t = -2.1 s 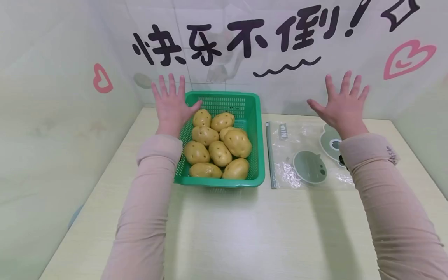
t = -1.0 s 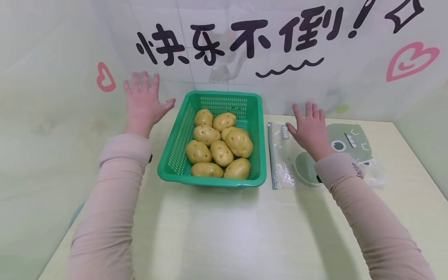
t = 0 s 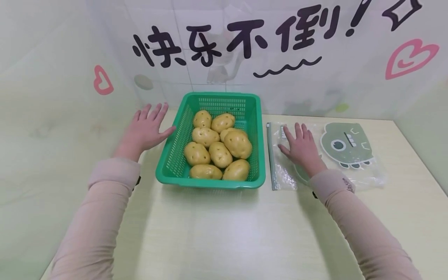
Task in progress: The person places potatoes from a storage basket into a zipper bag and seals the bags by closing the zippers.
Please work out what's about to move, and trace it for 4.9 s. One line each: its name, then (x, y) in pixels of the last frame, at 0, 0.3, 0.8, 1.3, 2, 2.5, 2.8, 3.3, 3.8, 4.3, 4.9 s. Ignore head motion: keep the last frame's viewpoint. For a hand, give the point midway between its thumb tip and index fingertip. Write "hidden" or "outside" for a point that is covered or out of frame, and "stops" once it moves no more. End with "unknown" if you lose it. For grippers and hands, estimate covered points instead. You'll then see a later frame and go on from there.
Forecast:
clear zipper bag with green dinosaur print: (325, 155) (325, 155) (325, 155) (325, 155) (322, 152) (324, 151) (326, 150) (327, 143) (328, 140) (329, 134) (325, 128)
left hand: (165, 117) (171, 122) (175, 127) (176, 129) unknown

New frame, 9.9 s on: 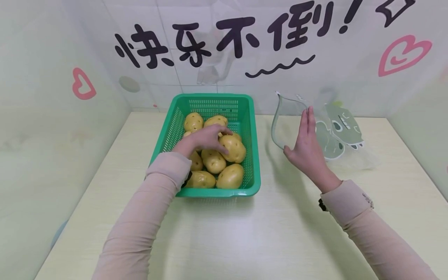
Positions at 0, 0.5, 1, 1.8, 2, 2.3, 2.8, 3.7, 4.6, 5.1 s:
clear zipper bag with green dinosaur print: (323, 132) (324, 132) (325, 132) (325, 131) (325, 131) (320, 129) (311, 128) (297, 132) (295, 120) (293, 119)
large yellow potato: (232, 149) (232, 148) (230, 145) (238, 127) (240, 122) (244, 114) (257, 116) hidden hidden hidden
left hand: (225, 144) (225, 144) (223, 143) (228, 123) (230, 119) (233, 111) (246, 110) (249, 108) (251, 117) (250, 110)

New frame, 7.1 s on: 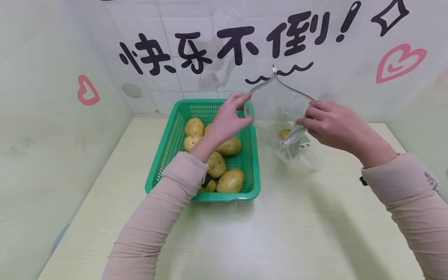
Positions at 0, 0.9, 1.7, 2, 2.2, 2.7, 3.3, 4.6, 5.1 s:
large yellow potato: (286, 137) (282, 140) (275, 142) stops
left hand: (244, 105) (234, 104) (232, 101) (234, 99) (231, 98) (225, 108) (217, 119) (223, 136) (222, 140)

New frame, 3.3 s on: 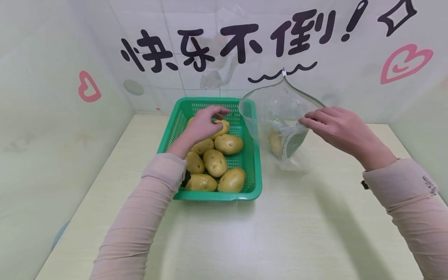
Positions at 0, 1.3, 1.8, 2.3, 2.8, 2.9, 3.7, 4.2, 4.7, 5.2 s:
yellow potato: (229, 144) (229, 144) (229, 144) (230, 145) (231, 145) (231, 145) (232, 146) (232, 145) (231, 139) (228, 119)
left hand: (219, 118) (225, 135) (224, 139) (222, 140) (225, 143) (225, 143) (227, 144) (226, 142) (224, 137) (219, 119)

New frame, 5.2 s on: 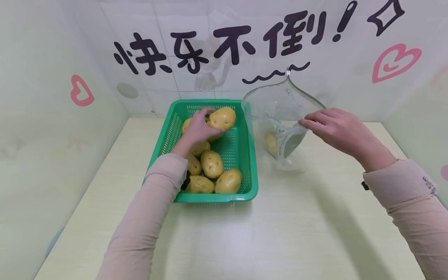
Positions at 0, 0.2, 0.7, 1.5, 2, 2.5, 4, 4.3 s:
yellow potato: (222, 120) (220, 114) (216, 96) (232, 78) (246, 78) (257, 88) (268, 143) (267, 145)
left hand: (214, 121) (212, 115) (207, 98) (221, 79) (235, 80) (247, 89) (245, 95) (235, 96)

